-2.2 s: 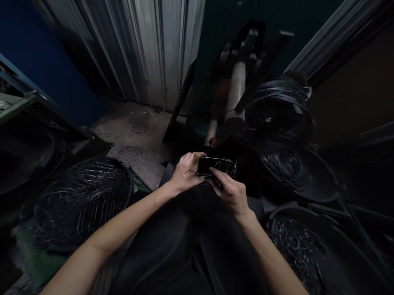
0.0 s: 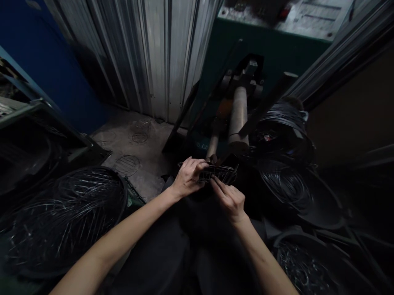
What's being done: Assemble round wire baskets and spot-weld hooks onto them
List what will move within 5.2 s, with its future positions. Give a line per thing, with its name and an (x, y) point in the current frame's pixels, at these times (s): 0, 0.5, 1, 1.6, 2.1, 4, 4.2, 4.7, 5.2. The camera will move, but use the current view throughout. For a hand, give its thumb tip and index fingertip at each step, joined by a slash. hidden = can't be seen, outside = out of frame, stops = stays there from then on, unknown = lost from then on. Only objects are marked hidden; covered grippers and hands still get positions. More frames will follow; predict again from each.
round wire basket: (210, 174) (211, 177) (212, 179) (215, 177) (213, 172) (218, 188) (217, 187) (217, 189) (214, 185)
small wire hook: (213, 173) (214, 179) (217, 181) (218, 178) (216, 173) hidden hidden hidden hidden
small wire hook: hidden hidden hidden hidden hidden hidden (275, 237) (230, 200) (220, 185)
left hand: (205, 181)/(209, 167) (208, 184)/(211, 170) (207, 185)/(211, 171) (207, 185)/(210, 170) (208, 181)/(209, 167) (200, 192)/(214, 176) (201, 192)/(215, 176) (201, 192)/(217, 178) (201, 190)/(214, 176)
right hand: (217, 187)/(208, 180) (215, 185)/(213, 183) (216, 186)/(215, 188) (216, 185)/(215, 184) (215, 180)/(214, 180) unknown

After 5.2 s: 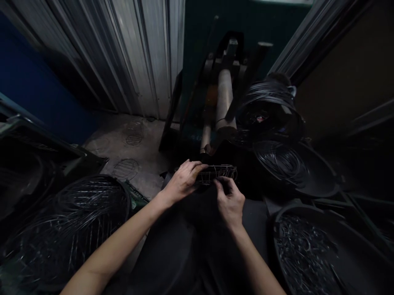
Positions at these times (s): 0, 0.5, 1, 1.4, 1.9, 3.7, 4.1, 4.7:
round wire basket: (210, 175) (208, 168) (207, 164) (206, 162) (205, 161) (212, 187) (211, 182) (209, 178)
small wire hook: (216, 174) (214, 168) (212, 165) (213, 162) (212, 161) hidden hidden hidden
left hand: (199, 182)/(208, 166) (198, 176)/(206, 161) (199, 172)/(205, 157) (198, 169)/(205, 156) (197, 167)/(204, 155) (199, 193)/(203, 174) (203, 186)/(207, 170) (205, 187)/(209, 171)
right hand: (216, 180)/(216, 179) (214, 175)/(213, 174) (212, 171)/(212, 170) (213, 168)/(213, 168) (212, 167)/(211, 167) unknown

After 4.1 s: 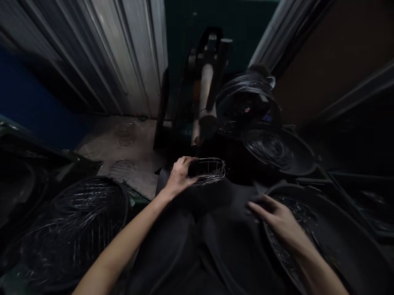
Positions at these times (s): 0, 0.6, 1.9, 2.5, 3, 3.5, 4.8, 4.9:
round wire basket: (204, 170) (201, 167) (197, 155) (198, 153) (197, 152) (199, 151) (198, 165) (201, 164)
small wire hook: hidden (210, 165) (203, 155) (202, 153) (201, 153) hidden hidden hidden
left hand: (196, 175)/(199, 159) (198, 175)/(200, 159) (197, 163)/(197, 150) (197, 161)/(197, 147) (196, 159)/(196, 146) (197, 161)/(193, 142) (190, 176)/(191, 156) (190, 173)/(190, 152)
right hand: (252, 204)/(255, 205) (208, 170)/(209, 172) (203, 162)/(204, 163) (203, 159)/(204, 161) (202, 158)/(202, 159) (205, 161)/(208, 156) (293, 223)/(297, 224) (295, 223)/(301, 225)

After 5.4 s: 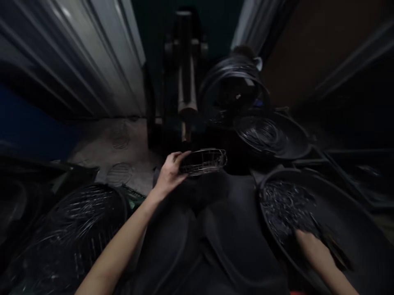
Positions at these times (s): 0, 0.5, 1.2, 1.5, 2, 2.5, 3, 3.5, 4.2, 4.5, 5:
round wire basket: (201, 162) (194, 161) (191, 162) (187, 159) (186, 153) (185, 150) (186, 151) (187, 162) (198, 163) (195, 164) (190, 162)
small wire hook: hidden hidden (195, 157) (190, 156) (190, 151) (188, 148) hidden hidden hidden hidden hidden
small wire hook: hidden hidden hidden hidden hidden hidden hidden hidden hidden (210, 173) (197, 159)
left hand: (185, 171)/(187, 152) (182, 171)/(186, 151) (180, 169)/(186, 153) (177, 167)/(182, 151) (178, 161)/(180, 145) (176, 158)/(180, 143) (178, 166)/(165, 141) (167, 171)/(164, 154) (179, 175)/(183, 156) (183, 173)/(190, 154) (182, 170)/(186, 154)

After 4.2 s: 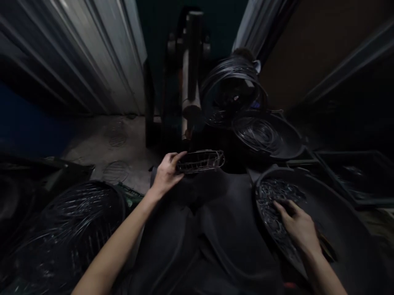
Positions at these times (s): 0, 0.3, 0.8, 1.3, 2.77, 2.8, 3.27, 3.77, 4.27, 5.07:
round wire basket: (198, 161) (195, 162) (190, 160) (185, 155) (182, 147) (182, 147) (185, 148) (182, 149) (198, 167) (200, 178)
small wire hook: hidden (210, 170) (197, 157) (189, 154) (188, 146) (188, 147) hidden hidden hidden hidden
left hand: (179, 173)/(183, 153) (183, 171)/(190, 152) (183, 168)/(187, 151) (179, 164)/(181, 147) (179, 156)/(179, 144) (179, 156)/(179, 144) (178, 161)/(171, 141) (170, 160)/(163, 147) (183, 178)/(181, 160) (190, 187)/(191, 165)
right hand: (270, 200)/(271, 202) (209, 175)/(212, 177) (196, 163)/(196, 163) (191, 160)/(191, 160) (189, 151)/(189, 152) (189, 151)/(189, 152) (200, 157)/(204, 153) (265, 217)/(267, 217) (277, 215)/(278, 218) (212, 187)/(214, 188)

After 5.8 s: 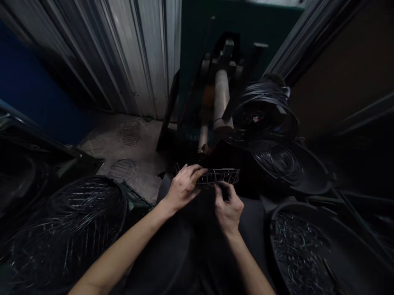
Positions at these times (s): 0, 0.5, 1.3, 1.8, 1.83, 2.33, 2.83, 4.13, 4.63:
round wire basket: (210, 177) (203, 166) (203, 162) (201, 162) (201, 161) (203, 163) (209, 202) (205, 178) (204, 169)
small wire hook: (215, 179) (209, 166) (209, 162) (209, 161) (209, 161) hidden hidden hidden hidden
small wire hook: hidden hidden hidden hidden hidden hidden hidden (216, 181) (207, 169)
left hand: (199, 186)/(207, 171) (197, 174)/(202, 160) (198, 170)/(202, 156) (196, 168)/(202, 154) (197, 168)/(202, 153) (188, 170)/(185, 155) (207, 210)/(215, 191) (193, 184)/(204, 167) (192, 177)/(200, 160)
right hand: (216, 185)/(216, 183) (211, 172)/(211, 172) (210, 166)/(212, 167) (210, 166)/(209, 165) (209, 166)/(209, 165) (286, 236)/(288, 237) (295, 271)/(298, 278) (215, 184)/(216, 187) (208, 174)/(208, 174)

